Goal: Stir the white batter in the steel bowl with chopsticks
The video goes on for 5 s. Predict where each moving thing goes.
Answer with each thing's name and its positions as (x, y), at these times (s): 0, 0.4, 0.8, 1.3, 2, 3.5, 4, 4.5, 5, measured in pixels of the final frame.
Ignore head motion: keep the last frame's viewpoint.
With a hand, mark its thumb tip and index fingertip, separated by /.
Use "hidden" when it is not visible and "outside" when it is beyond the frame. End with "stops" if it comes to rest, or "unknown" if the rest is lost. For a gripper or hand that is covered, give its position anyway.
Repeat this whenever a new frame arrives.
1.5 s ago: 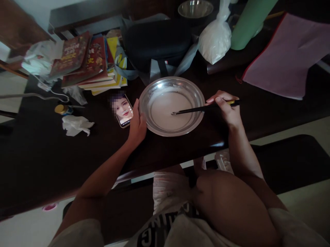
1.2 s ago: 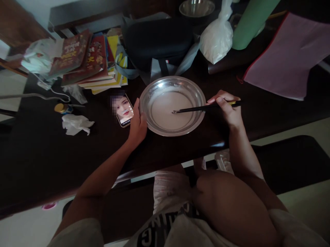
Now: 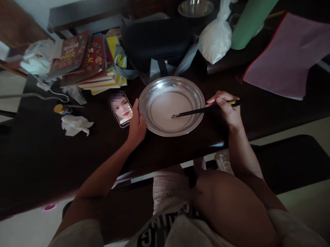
right hand: (214, 99)/(206, 103) (215, 100)/(205, 102) (211, 101)/(207, 108) (209, 103)/(204, 108) (208, 104)/(203, 108) (207, 104)/(203, 109) (212, 100)/(206, 107) (209, 103)/(204, 108) (213, 99)/(205, 104)

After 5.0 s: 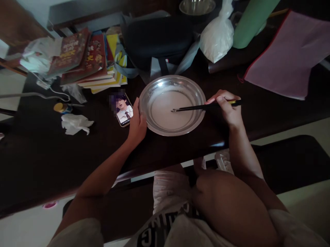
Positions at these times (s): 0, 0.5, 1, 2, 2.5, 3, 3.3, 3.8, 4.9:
pair of black chopsticks: (207, 106) (204, 110) (203, 106) (201, 109) (205, 105) (206, 110) (208, 108) (202, 111) (201, 110)

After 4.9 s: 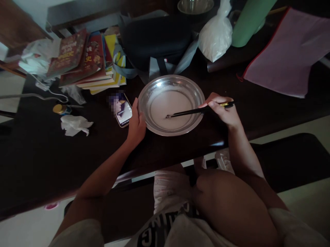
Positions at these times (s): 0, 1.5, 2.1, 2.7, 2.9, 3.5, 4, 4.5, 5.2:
right hand: (208, 102)/(202, 108) (210, 103)/(203, 108) (215, 97)/(207, 104) (210, 100)/(203, 105) (212, 99)/(204, 105) (211, 99)/(204, 105) (210, 101)/(203, 107) (209, 101)/(203, 107) (207, 103)/(201, 107)

